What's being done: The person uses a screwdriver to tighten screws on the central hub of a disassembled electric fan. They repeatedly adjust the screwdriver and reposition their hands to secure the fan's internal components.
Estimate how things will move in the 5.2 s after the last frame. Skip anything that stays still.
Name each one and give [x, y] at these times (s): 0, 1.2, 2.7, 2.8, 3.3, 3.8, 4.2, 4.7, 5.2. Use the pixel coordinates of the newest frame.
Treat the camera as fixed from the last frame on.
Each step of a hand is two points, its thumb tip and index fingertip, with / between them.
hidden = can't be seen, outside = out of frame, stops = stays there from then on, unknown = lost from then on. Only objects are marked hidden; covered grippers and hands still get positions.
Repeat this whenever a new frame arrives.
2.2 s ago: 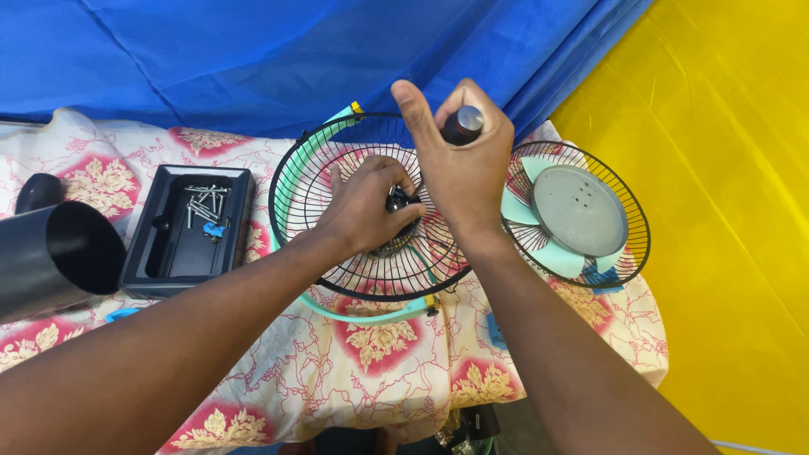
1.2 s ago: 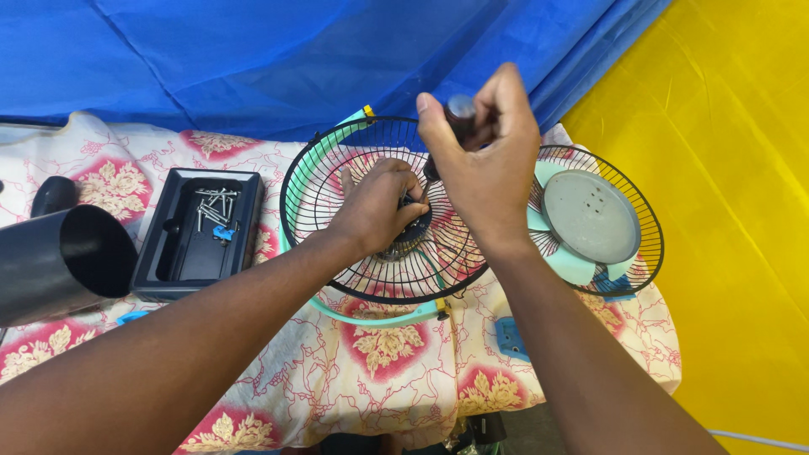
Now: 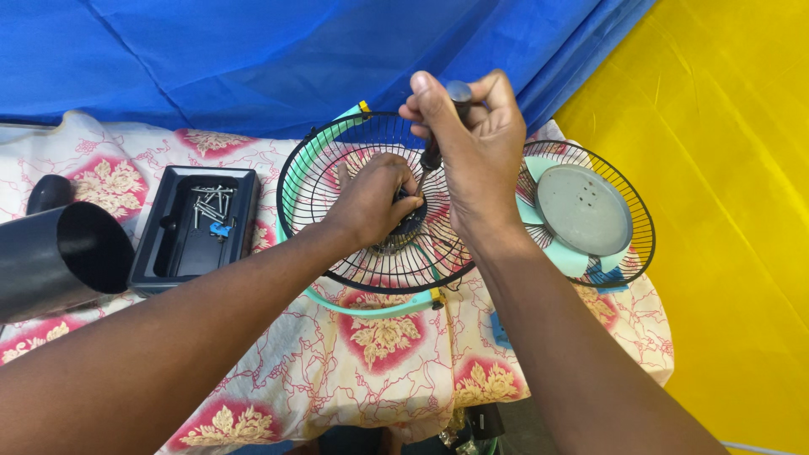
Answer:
screwdriver with black and red handle: [434, 149] [426, 116] [458, 161] [456, 162] [476, 132] [456, 153] [462, 146] [451, 140] [455, 138]
right hand: [425, 81]/[449, 96] [406, 80]/[403, 76] [474, 73]/[468, 118] [463, 76]/[458, 123] [443, 93]/[447, 138] [448, 79]/[453, 125] [464, 69]/[456, 122] [482, 58]/[454, 89] [504, 65]/[456, 77]

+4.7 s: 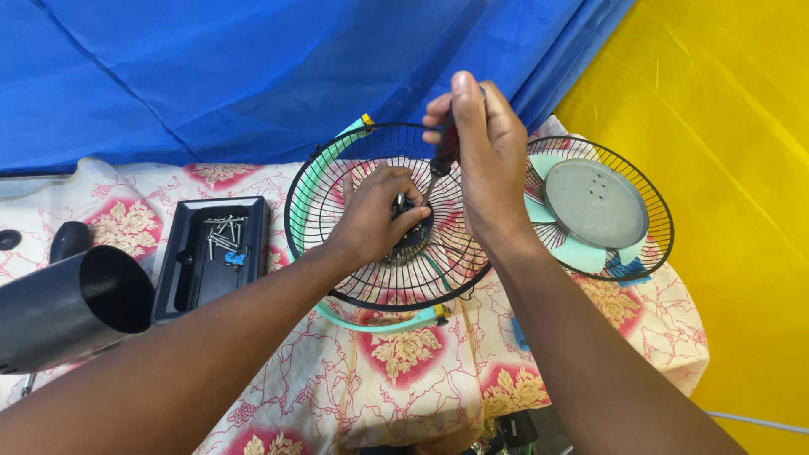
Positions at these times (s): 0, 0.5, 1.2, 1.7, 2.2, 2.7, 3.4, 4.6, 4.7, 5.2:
screwdriver with black and red handle: [444, 157] [449, 154] [439, 154] [431, 163] [431, 169] [482, 173] [565, 124] [512, 235] [511, 235] [516, 208]
left hand: [426, 216]/[414, 207] [423, 220]/[413, 211] [429, 220]/[412, 214] [423, 219]/[410, 212] [421, 219]/[410, 212] [420, 221]/[412, 208] [407, 215]/[412, 206] [398, 165]/[385, 151] [359, 133]/[369, 141] [233, 187]/[227, 191]
right hand: [466, 76]/[443, 106] [489, 79]/[444, 94] [481, 80]/[428, 92] [415, 105]/[447, 117] [454, 108]/[412, 125] [471, 121]/[474, 151] [530, 69]/[541, 108] [478, 214]/[485, 213] [476, 214]/[481, 214] [474, 202]/[501, 207]

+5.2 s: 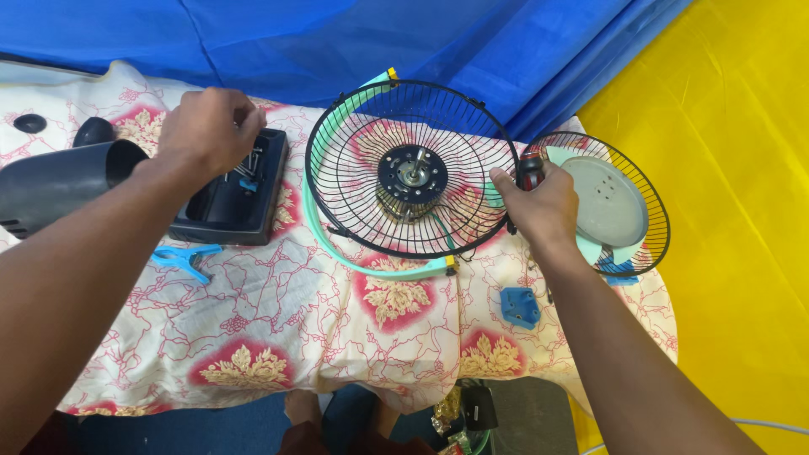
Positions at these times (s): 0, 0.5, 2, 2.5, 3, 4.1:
screwdriver with black and red handle: [532, 187] [522, 179] [473, 145] [443, 163] [432, 178] [421, 198]
left hand: [264, 117]/[255, 122] [249, 168]/[238, 151] [425, 138]/[426, 135] [385, 172]/[413, 143] [388, 183]/[412, 161] [393, 177]/[419, 165]
right hand: [493, 174]/[518, 184] [492, 174]/[517, 176] [433, 132]/[446, 128] [416, 165]/[420, 149] [415, 175]/[410, 170] [395, 198]/[396, 175]

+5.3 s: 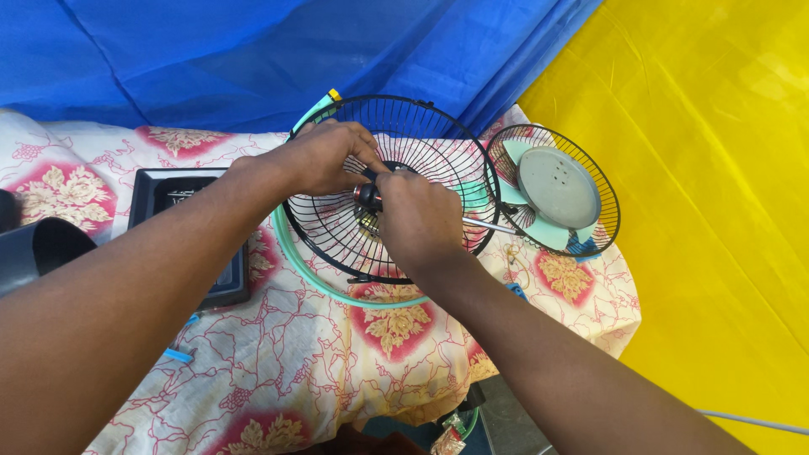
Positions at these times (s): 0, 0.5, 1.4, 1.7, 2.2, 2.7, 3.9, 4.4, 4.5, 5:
screwdriver with black and red handle: [407, 206] [404, 210] [424, 201] [426, 197] [424, 186] stops
left hand: [363, 190]/[385, 176] [363, 190]/[385, 175] [363, 203]/[374, 186] [365, 204]/[372, 191] [365, 204]/[369, 194] [365, 199]/[366, 190] [382, 189]/[356, 188] [374, 201]/[358, 177] [374, 202]/[362, 173] [363, 164]/[357, 156]
right hand: [390, 211]/[385, 194] [385, 210]/[380, 179] [396, 190]/[398, 176] [398, 187]/[402, 163] [402, 177]/[404, 168] [403, 180]/[403, 165] stops

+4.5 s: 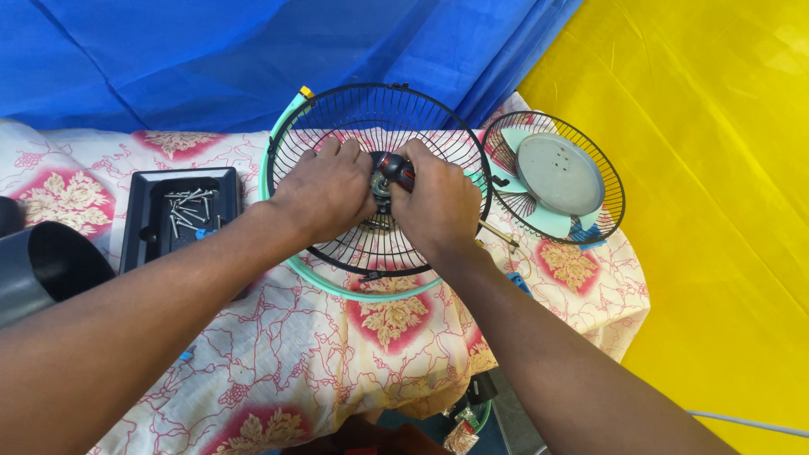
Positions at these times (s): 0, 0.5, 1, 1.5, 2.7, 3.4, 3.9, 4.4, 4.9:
screwdriver with black and red handle: [417, 185] [417, 186] [418, 185] [419, 185] [455, 180] [452, 182] [498, 166] [493, 168] [500, 165]
left hand: [368, 200]/[355, 171] [354, 162]/[348, 154] [356, 159]/[358, 148] [358, 166]/[352, 159] [372, 156]/[372, 148] [369, 134]/[364, 121] [367, 119]/[376, 119] [396, 183]/[362, 131] [396, 185]/[371, 141]
right hand: [395, 181]/[400, 163] [396, 181]/[400, 163] [393, 180]/[401, 164] [393, 180]/[399, 164] [431, 172]/[440, 166] [424, 176]/[435, 170] [454, 163]/[497, 139] [465, 175]/[478, 166] [473, 174]/[484, 167]

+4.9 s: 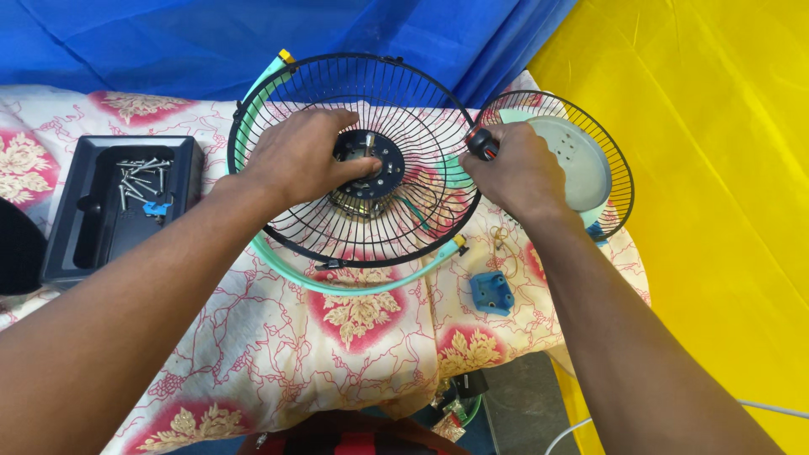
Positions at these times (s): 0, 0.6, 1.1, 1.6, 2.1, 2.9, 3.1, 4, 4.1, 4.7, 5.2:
screwdriver with black and red handle: [493, 153] [492, 165] [476, 142] [419, 125] [426, 139] [413, 149] [423, 145] [430, 82] [439, 85] [442, 86] [434, 87]
small silver screw: hidden hidden [383, 106] [379, 117] hidden hidden hidden [392, 166] [395, 171] stops
left hand: [374, 170]/[350, 119] [344, 113]/[354, 90] [378, 110]/[384, 70] [375, 123]/[389, 73] [354, 174]/[379, 147] [380, 194]/[382, 159] [380, 190]/[384, 164] [385, 179]/[385, 168] stops
right hand: [462, 161]/[476, 154] [456, 161]/[475, 162] [439, 146]/[467, 118] [382, 117]/[398, 110] [397, 159]/[418, 151] [385, 165]/[419, 155] [390, 163]/[420, 171] outside outside outside outside

